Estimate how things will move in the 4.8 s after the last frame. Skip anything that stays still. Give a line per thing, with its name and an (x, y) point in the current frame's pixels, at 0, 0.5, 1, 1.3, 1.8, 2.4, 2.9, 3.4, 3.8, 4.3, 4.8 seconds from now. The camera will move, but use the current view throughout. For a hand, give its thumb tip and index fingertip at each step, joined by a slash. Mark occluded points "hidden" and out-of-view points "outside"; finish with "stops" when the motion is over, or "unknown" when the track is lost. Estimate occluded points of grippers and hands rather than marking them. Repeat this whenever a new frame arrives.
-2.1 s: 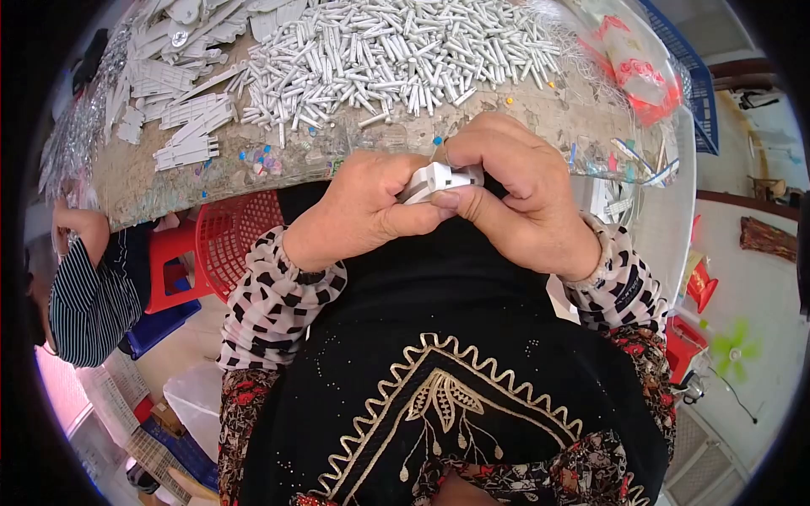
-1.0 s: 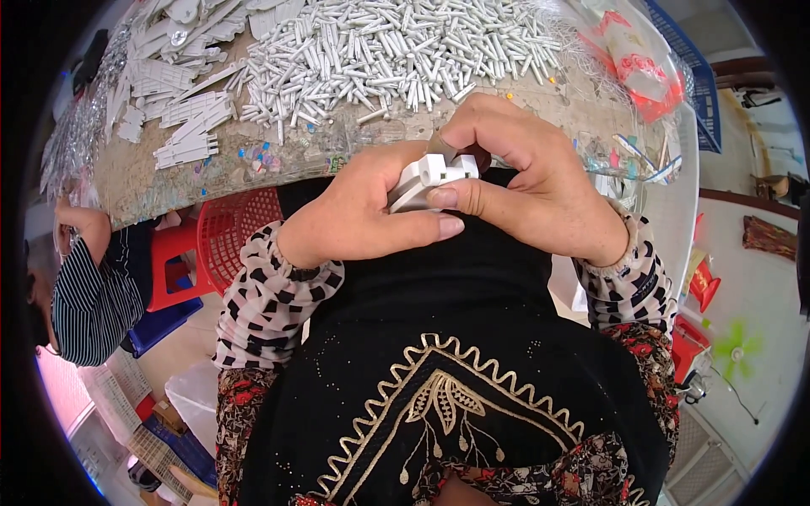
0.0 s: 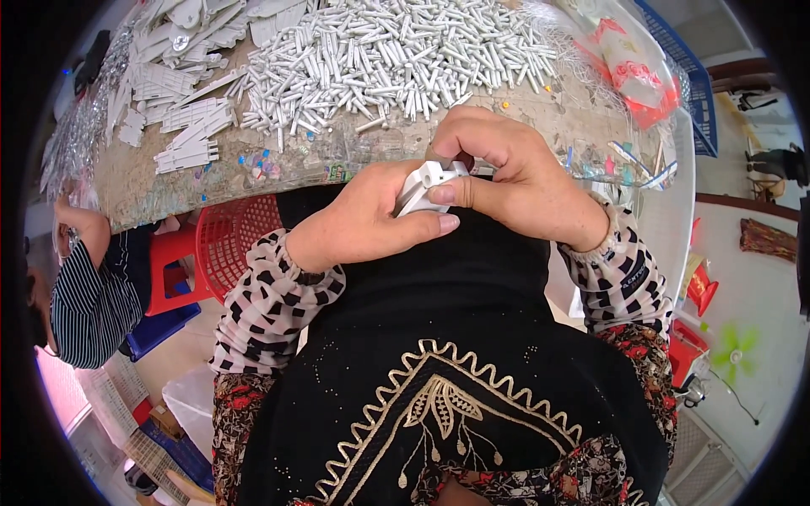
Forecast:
white plastic hinged clip: (425, 190) (423, 192) (428, 180) (416, 163) (421, 155) (429, 158) (435, 165) (433, 160) (431, 166) (435, 175) (437, 177)
left hand: (451, 225)/(448, 203) (433, 219)/(436, 196) (435, 217)/(443, 193) (426, 197)/(427, 184) (427, 190)/(428, 182) (429, 192)/(428, 180) (430, 201)/(431, 185) (432, 194)/(433, 179) (425, 202)/(424, 185) (416, 208)/(411, 196) (420, 205)/(411, 193)
right hand: (437, 199)/(445, 174) (443, 176)/(452, 159) (448, 152)/(450, 134) (520, 88)/(522, 76) (539, 74)/(546, 70) (546, 82)/(546, 69) (579, 88)/(582, 70) (704, 123)/(710, 114) (678, 90)/(680, 86) (477, 143)/(476, 124) (472, 164)/(471, 146)

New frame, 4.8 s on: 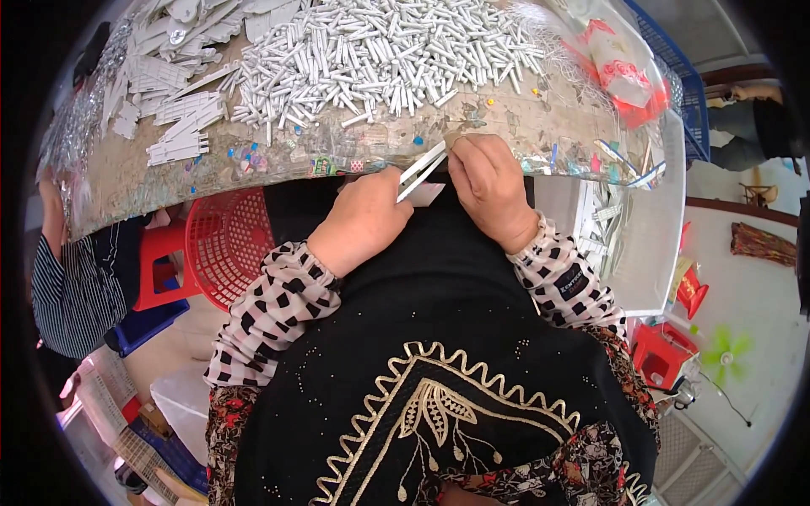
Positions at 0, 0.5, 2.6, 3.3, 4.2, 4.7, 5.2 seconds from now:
white plastic hinged clip: (419, 172) (414, 181) (595, 131) (519, 151) hidden hidden hidden
left hand: (402, 201)/(394, 189) (400, 201)/(392, 194) (422, 145)/(416, 165) (446, 99)/(480, 88) (368, 104)/(415, 91) (175, 157)/(173, 138) (184, 161)/(186, 132)
right hand: (454, 159)/(452, 141) (374, 102)/(384, 103) (598, 170)/(609, 172) (551, 191)/(507, 193) (667, 207)/(659, 199) (664, 210)/(672, 209) (592, 151)/(606, 123)

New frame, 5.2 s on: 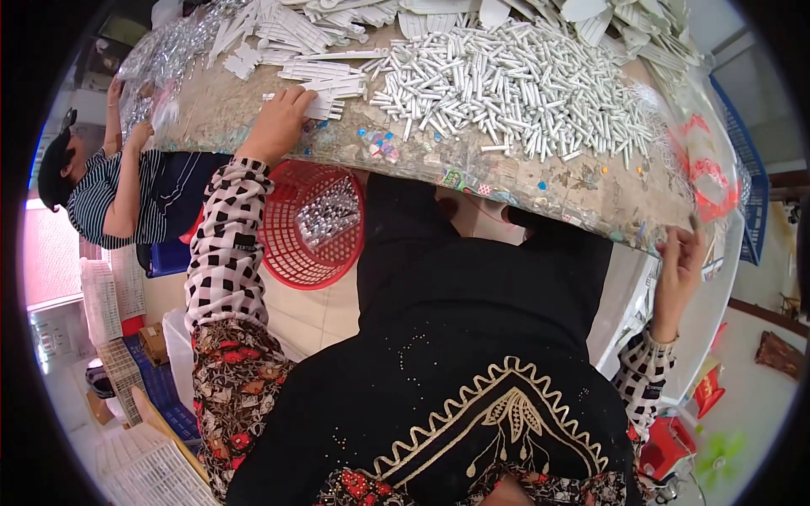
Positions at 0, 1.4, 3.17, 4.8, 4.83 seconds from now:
narrow white pronged clip base: (314, 108) (485, 153) (490, 152) (509, 157) (512, 163)
curved white ribbed clip cover: hidden hidden (539, 151) (530, 168) (533, 170)
left hand: (301, 119)/(314, 92) (433, 86)/(499, 83) (467, 114)/(508, 96) (532, 175)/(540, 125) (532, 182)/(540, 125)
right hand: (673, 236)/(689, 214) (517, 218)/(499, 216) (526, 194)/(552, 113) (547, 206)/(584, 137) (551, 204)/(581, 139)

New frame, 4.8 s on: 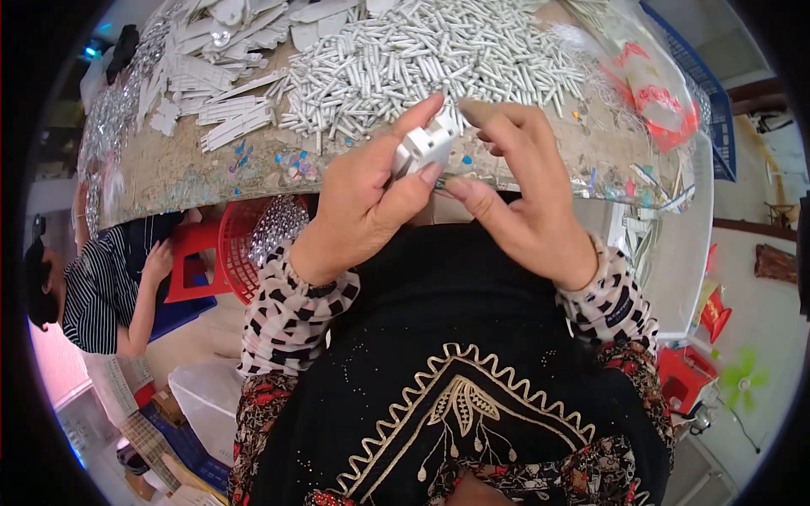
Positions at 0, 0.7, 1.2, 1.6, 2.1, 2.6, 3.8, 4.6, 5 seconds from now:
narrow white pronged clip base: (406, 154) (437, 194) (440, 187) (438, 172) (456, 154) (453, 157) (450, 178) (546, 168) (663, 126)
curved white ribbed clip cover: (430, 154) (451, 212) (450, 201) (449, 182) (459, 166) (456, 171) (455, 184) (555, 166) (669, 126)
left hand: (430, 169)/(429, 103) (448, 227)/(457, 197) (454, 224)/(454, 211) (445, 206)/(434, 197) (440, 188)/(428, 169) (441, 188)/(429, 167) (441, 195)/(436, 170) (535, 159)/(532, 146) (540, 182)/(543, 200)
right hand: (455, 186)/(467, 106) (469, 188)/(470, 178) (476, 170)/(475, 166) (504, 128)/(491, 115) (486, 127)/(481, 114) (472, 144)/(476, 132) (404, 125)/(415, 125) (563, 213)/(560, 202) (647, 179)/(655, 183)

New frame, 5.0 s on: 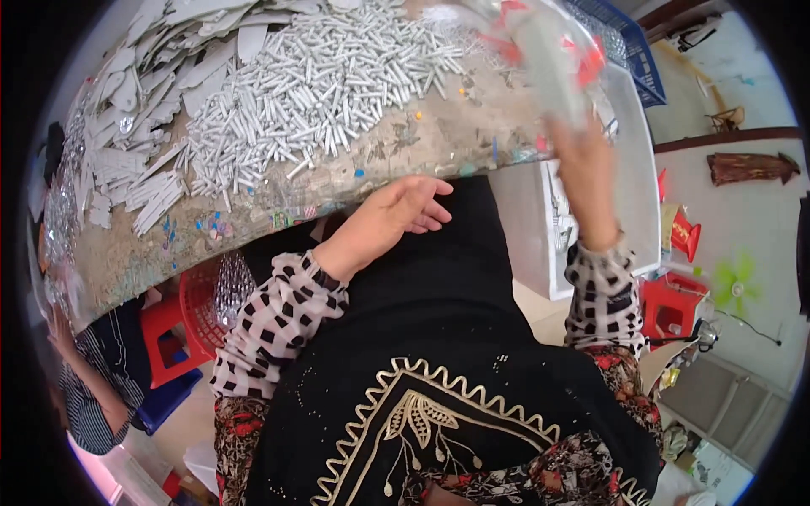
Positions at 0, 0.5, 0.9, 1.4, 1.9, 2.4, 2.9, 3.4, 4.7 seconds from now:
narrow white pronged clip base: (552, 70) (487, 169) (465, 208) (470, 221) (582, 196) (556, 216) (605, 184) hidden hidden
curved white ribbed clip cover: (558, 67) (502, 162) (484, 201) (484, 227) (587, 197) (561, 217) (611, 185) hidden hidden
narrow white pronged clip base: hidden hidden hidden hidden hidden hidden hidden (152, 208) (158, 242)
left hand: (425, 174)/(444, 188) (418, 160)/(439, 146) (416, 172)/(452, 143) (425, 209)/(479, 168) (429, 173)/(455, 162) (352, 147)/(373, 146) (356, 158)/(374, 154) (174, 204)/(171, 190) (164, 227)/(158, 207)
right hand: (550, 129)/(561, 130) (532, 193)/(499, 205) (513, 239)/(478, 229) (494, 274)/(495, 249) (548, 237)/(551, 227) (546, 235)/(554, 243) (587, 199)/(605, 203) (534, 176)/(538, 165) outside

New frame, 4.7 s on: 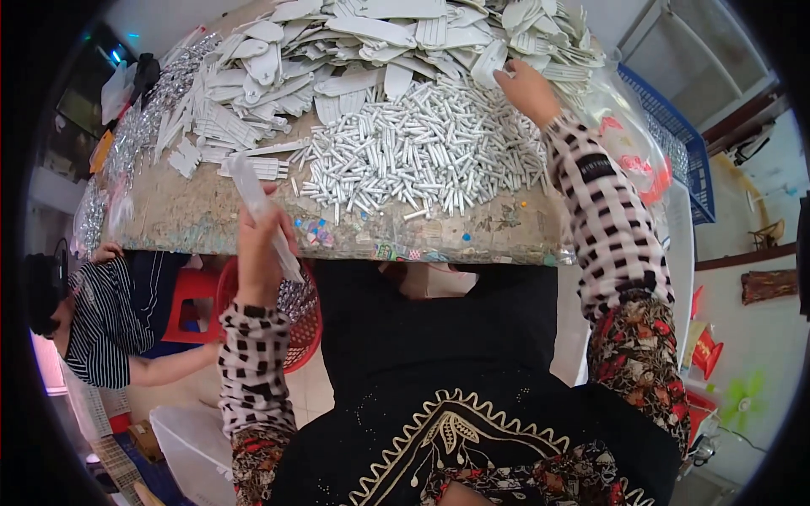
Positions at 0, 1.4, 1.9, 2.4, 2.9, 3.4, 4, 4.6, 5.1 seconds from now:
narrow white pronged clip base: (263, 218) (411, 243) (404, 242) (407, 244) (424, 262) (422, 267) (418, 272) (430, 281) (423, 258)
curved white ribbed clip cover: (490, 63) (452, 232) (458, 233) (450, 239) (452, 253) (452, 266) (461, 280) (462, 279) (452, 267)
left hand: (278, 208)/(274, 187) (388, 207)/(415, 189) (398, 207)/(398, 180) (370, 206)/(415, 174) (411, 246)/(425, 189) (421, 257)/(432, 204) (425, 271)/(441, 222) (432, 278)/(449, 222) (452, 254)/(444, 205)
right hand: (494, 74)/(511, 68) (460, 280)/(464, 214) (460, 283)/(460, 228) (450, 293)/(459, 225) (452, 305)/(455, 240) (461, 313)/(455, 254) (468, 326)/(462, 267) (462, 326)/(461, 264) (449, 311)/(457, 247)

